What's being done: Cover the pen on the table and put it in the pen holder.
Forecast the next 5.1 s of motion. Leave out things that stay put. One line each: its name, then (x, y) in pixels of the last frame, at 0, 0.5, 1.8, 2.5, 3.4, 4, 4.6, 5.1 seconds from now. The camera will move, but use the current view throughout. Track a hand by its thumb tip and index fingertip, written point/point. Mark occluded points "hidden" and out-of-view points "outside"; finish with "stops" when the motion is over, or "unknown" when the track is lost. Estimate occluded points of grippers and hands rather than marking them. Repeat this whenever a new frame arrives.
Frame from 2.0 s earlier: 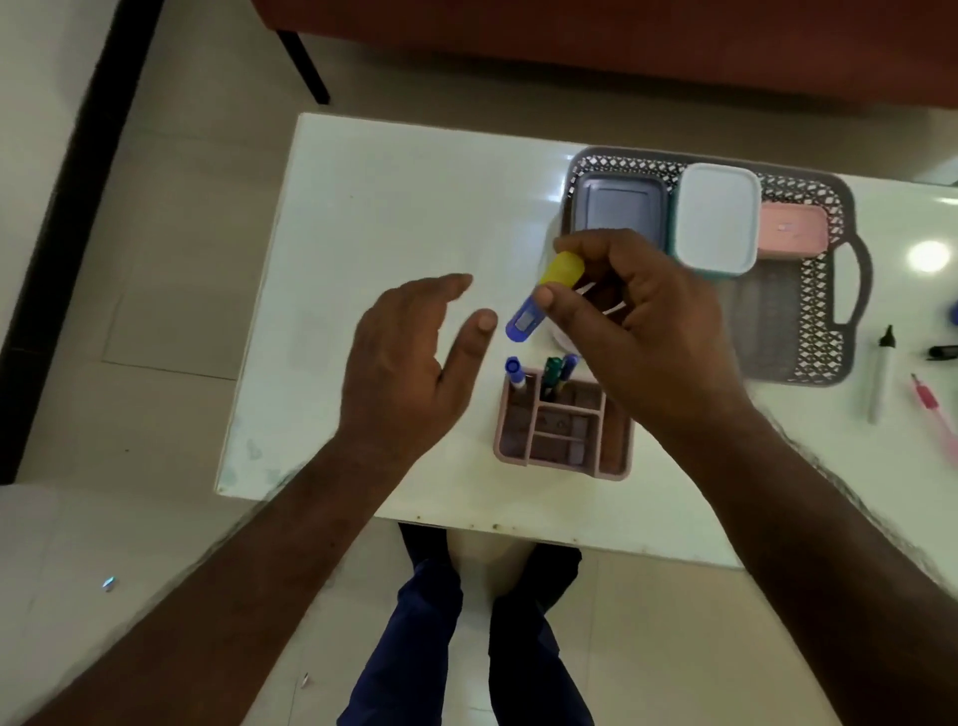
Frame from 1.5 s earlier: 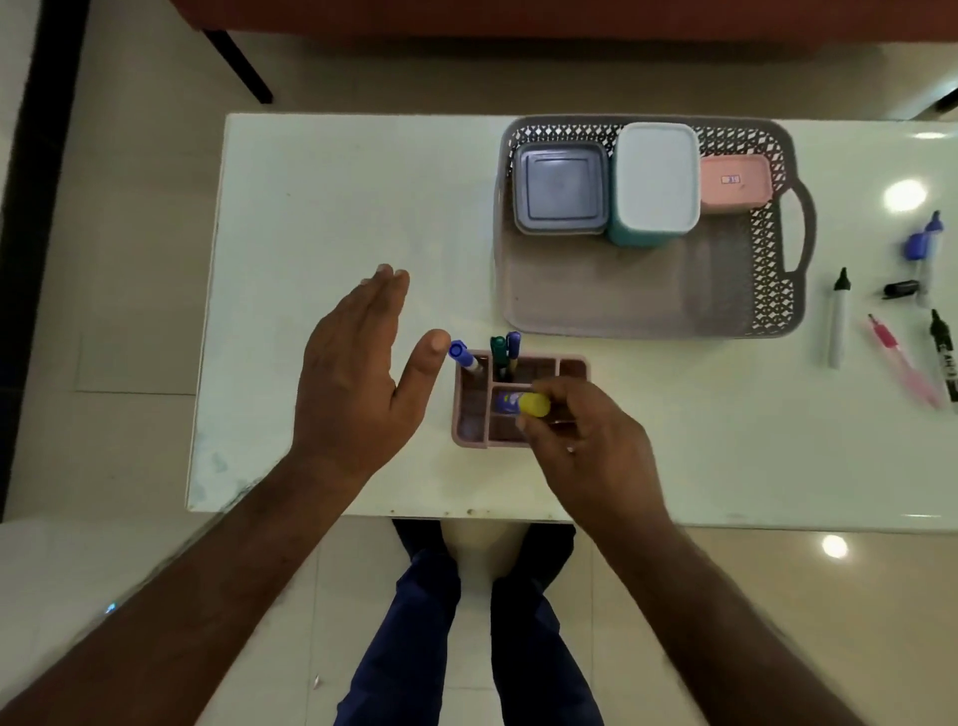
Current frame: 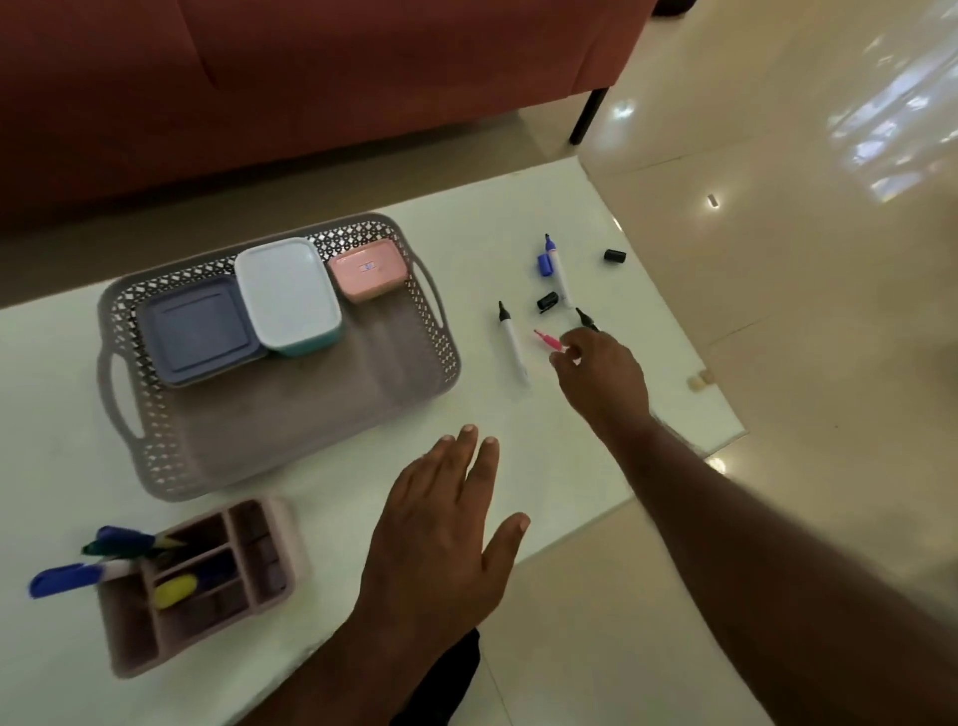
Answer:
blue glue stick with yellow cap: (190, 584) (190, 584) (213, 573) (485, 480) (576, 426) stops
pink pen holder: (202, 584) (202, 584) (230, 564) (496, 468) (587, 421) stops
black marker with printed barrel: (587, 320) (587, 320) (587, 320) (587, 320) (587, 320) (587, 320) (592, 317) (619, 250)
left hand: (514, 514)/(484, 444) (519, 583)/(485, 513) (172, 567)/(175, 580) (471, 470)/(444, 469) (575, 425)/(540, 425) (549, 314)/(519, 320) (595, 272)/(545, 228) (611, 270)/(562, 223)
right hand: (561, 354)/(562, 344) (534, 376)/(538, 369) (279, 511)/(292, 496) (539, 414)/(538, 409) (628, 381)/(619, 380) (644, 313)/(637, 304) (590, 324)/(594, 315) (621, 262)/(619, 256)

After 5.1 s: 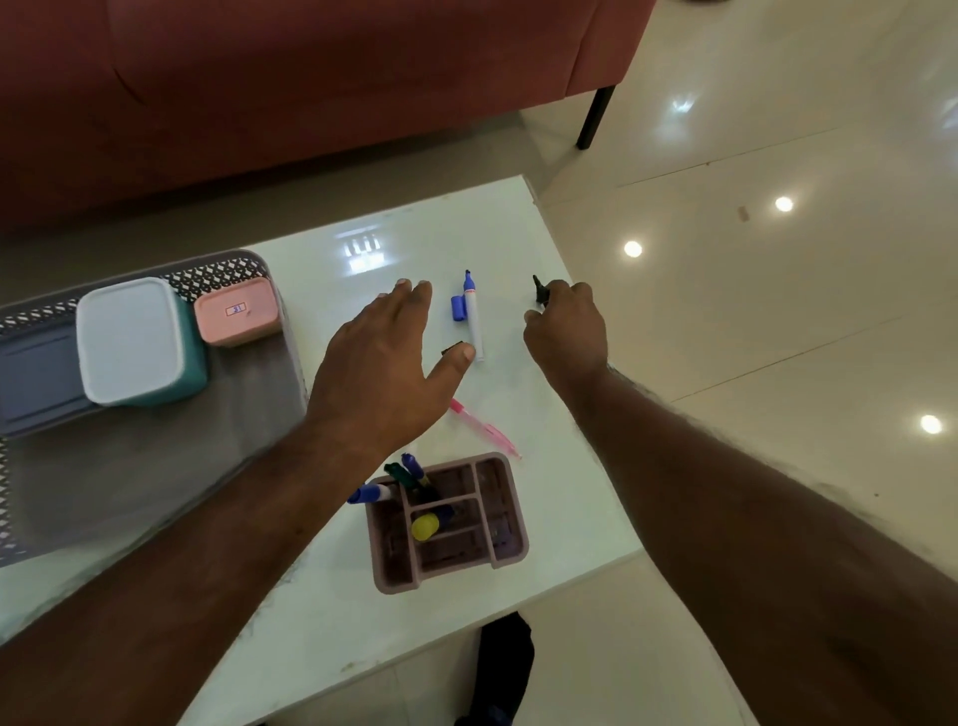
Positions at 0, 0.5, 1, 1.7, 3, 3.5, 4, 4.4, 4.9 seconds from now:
black marker with printed barrel: (543, 295) (543, 299) (482, 345) (411, 328) (404, 341) (431, 393) (405, 521) (389, 521) (373, 510)
black marker cap: (539, 300) (529, 301) (411, 330) (351, 323) (374, 326) (407, 327) (424, 499) (371, 511) (358, 504)
left hand: (467, 342)/(422, 275) (419, 327)/(388, 269) (423, 342)/(425, 296) (356, 333)/(360, 315) (358, 326)/(361, 291) (342, 381)/(322, 331) (338, 447)/(311, 396) (340, 439)/(309, 385) (337, 396)/(318, 360)
right hand: (544, 310)/(547, 302) (539, 311)/(541, 302) (427, 343)/(424, 339) (399, 326)/(391, 340) (385, 340)/(397, 363) (407, 370)/(418, 358) (395, 533)/(405, 508) (368, 524)/(374, 492) (387, 515)/(403, 498)

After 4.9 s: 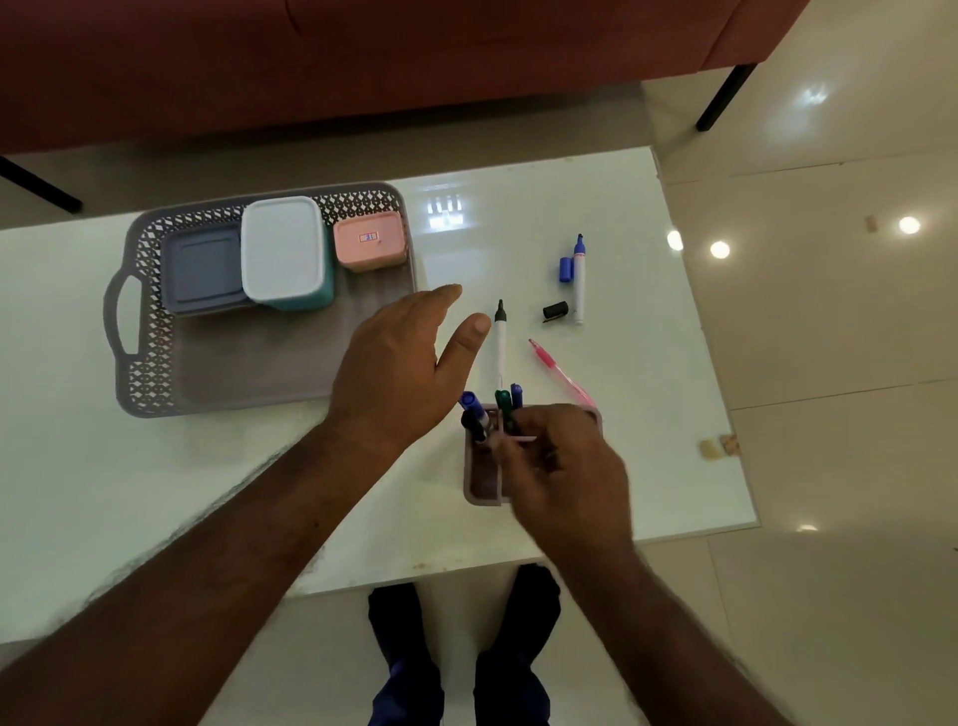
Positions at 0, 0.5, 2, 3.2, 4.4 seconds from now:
white marker with black tip: (500, 344) (502, 361) (491, 279) (507, 252) (484, 450)
black marker cap: (555, 311) (555, 310) (540, 245) (563, 224) (484, 444)
left hand: (479, 320)/(456, 289) (518, 327)/(488, 314) (492, 276)/(488, 262) (493, 245)/(495, 241) (469, 328)/(438, 253)
right hand: (500, 433)/(514, 423) (559, 311)/(555, 289) (552, 249)/(551, 226) (521, 239)/(565, 198) (468, 473)/(495, 422)

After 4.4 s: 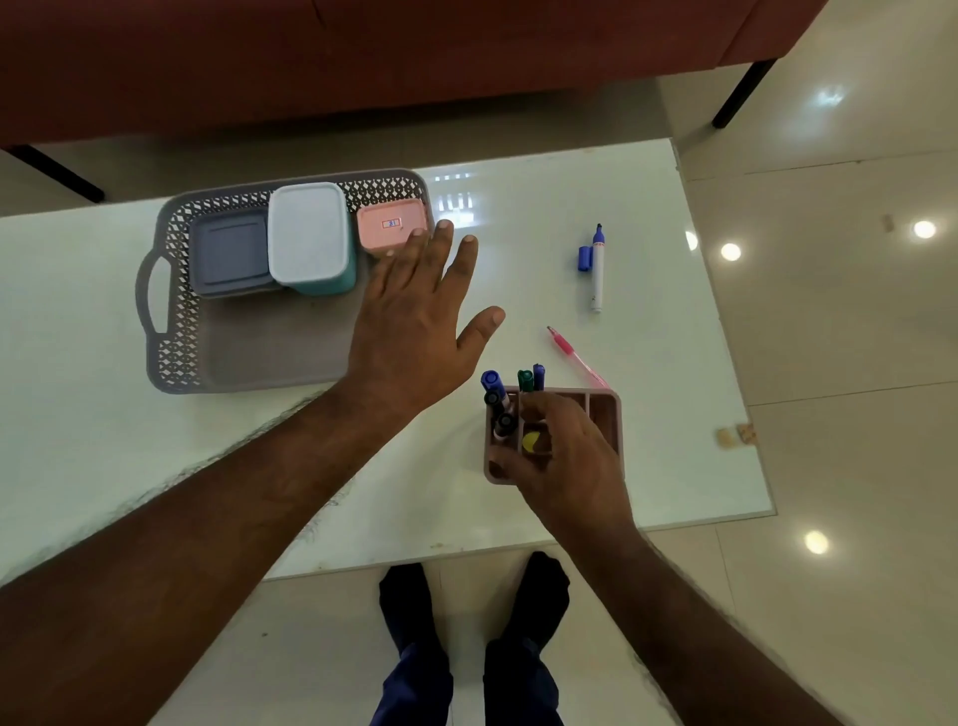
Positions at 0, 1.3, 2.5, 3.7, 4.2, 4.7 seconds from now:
white marker with blue tip: (597, 268) (631, 271) (596, 300) (589, 282) (592, 334) (523, 448)
blue marker cap: (584, 257) (591, 258) (541, 262) (559, 253) (594, 269) (539, 428)
left hand: (494, 308)/(465, 236) (604, 264)/(583, 238) (540, 273)/(539, 256) (556, 260)/(572, 236) (539, 237)/(518, 229) (514, 316)/(492, 242)
right hand: (490, 451)/(517, 403) (612, 292)/(629, 293) (606, 319)/(609, 316) (602, 283)/(584, 300) (591, 303)/(580, 298) (522, 451)/(532, 434)

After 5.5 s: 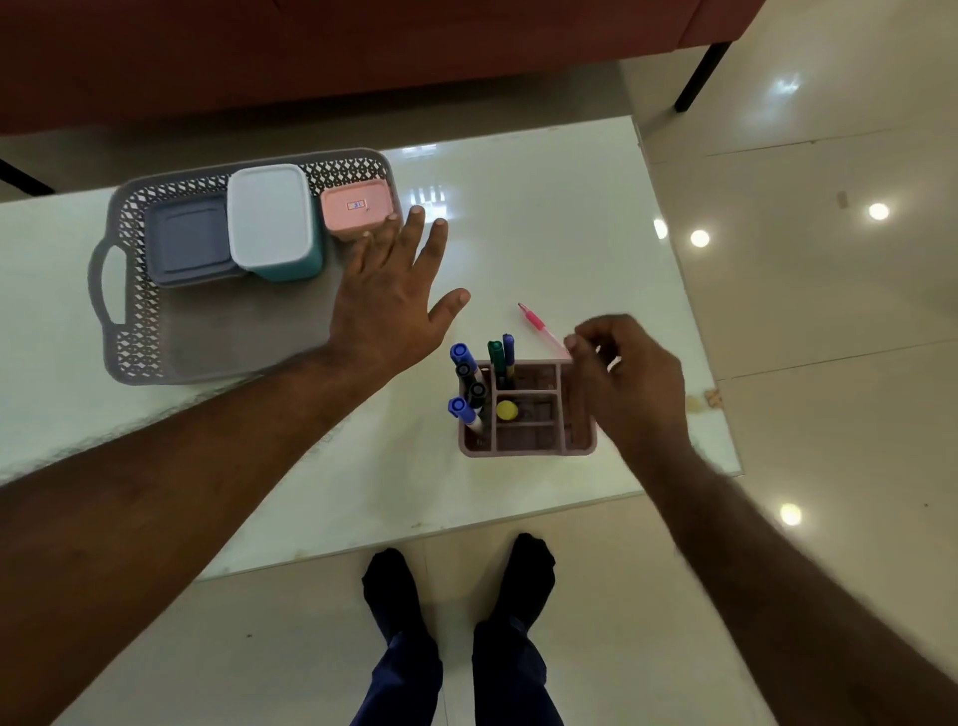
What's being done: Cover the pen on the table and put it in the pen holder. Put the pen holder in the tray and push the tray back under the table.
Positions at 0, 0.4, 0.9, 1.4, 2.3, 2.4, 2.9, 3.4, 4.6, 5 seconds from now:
blue glue stick with yellow cap: (509, 410) (509, 410) (509, 410) (509, 410) (509, 410) (509, 410) (509, 410) (507, 404) (238, 267) (248, 291)
pink pen holder: (527, 407) (527, 407) (527, 407) (527, 407) (527, 407) (527, 407) (527, 407) (524, 403) (230, 272) (243, 297)
black marker with printed barrel: (469, 380) (469, 380) (469, 380) (469, 380) (469, 380) (469, 380) (469, 380) (465, 379) (130, 228) (164, 259)
black marker cap: (464, 373) (464, 373) (464, 373) (464, 373) (464, 373) (464, 373) (464, 373) (460, 372) (112, 211) (154, 246)
white marker with black tip: (477, 398) (477, 398) (477, 398) (477, 398) (477, 398) (477, 398) (477, 398) (475, 395) (161, 259) (191, 283)
black marker cap: (477, 391) (477, 391) (477, 391) (477, 391) (477, 391) (477, 391) (477, 391) (475, 388) (154, 235) (185, 264)
white marker with blue tip: (470, 418) (470, 418) (470, 418) (470, 418) (470, 418) (470, 418) (470, 418) (468, 415) (133, 273) (164, 293)
blue marker cap: (461, 409) (461, 409) (461, 409) (461, 409) (461, 409) (461, 409) (461, 409) (459, 407) (118, 253) (157, 278)
pink pen: (548, 332) (544, 330) (558, 285) (595, 341) (518, 353) (518, 355) (520, 361) (516, 359) (197, 207) (216, 240)
left hand: (460, 289)/(433, 221) (461, 291)/(436, 225) (460, 297)/(435, 235) (466, 303)/(443, 239) (460, 308)/(436, 245) (461, 311)/(437, 249) (432, 344)/(414, 293) (462, 415)/(466, 394) (140, 278)/(152, 291) (174, 298)/(180, 305)
right hand: (576, 338)/(578, 338) (537, 346)/(559, 322) (564, 296)/(571, 294) (603, 342)/(588, 320) (522, 349)/(513, 335) (522, 350)/(518, 333) (583, 349)/(600, 314) (582, 404)/(587, 378) (303, 259)/(297, 261) (306, 290)/(298, 282)

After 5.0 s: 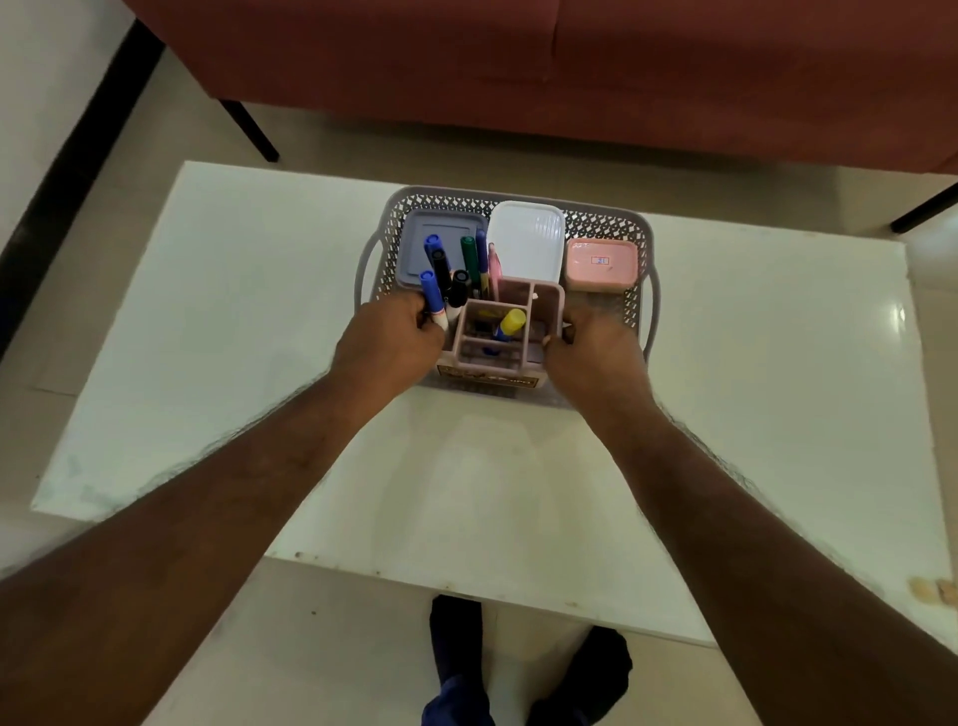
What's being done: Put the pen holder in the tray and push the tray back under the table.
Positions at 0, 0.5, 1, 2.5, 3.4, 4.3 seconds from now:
blue glue stick with yellow cap: (507, 326) (506, 335) (507, 335) (257, 685) outside (337, 507)
pink pen holder: (500, 331) (493, 335) (492, 336) (232, 692) outside (327, 517)
black marker with printed barrel: (443, 275) (445, 286) (446, 290) (178, 594) (140, 705) hidden
black marker cap: (440, 262) (442, 273) (442, 276) (169, 582) (135, 700) hidden
white marker with black tip: (457, 302) (458, 310) (458, 310) (197, 625) (151, 716) (311, 496)
black marker cap: (460, 284) (461, 297) (461, 296) (197, 610) (149, 711) hidden
white marker with blue tip: (437, 307) (440, 323) (440, 325) (175, 648) outside (304, 500)
blue marker cap: (431, 290) (434, 302) (434, 301) (155, 622) (126, 722) (301, 489)
pink pen: (494, 271) (495, 283) (495, 283) (248, 588) (182, 693) hidden
grey plastic tray with handles: (507, 296) (507, 296) (506, 298) (272, 598) (193, 694) (338, 511)
left hand: (446, 315)/(441, 320) (401, 314)/(398, 296) (383, 327)/(370, 324) (55, 664)/(83, 631) outside (254, 516)/(256, 499)
right hand: (562, 342)/(549, 329) (602, 329)/(608, 310) (610, 373)/(623, 367) outside/(418, 719) outside (400, 547)/(416, 519)

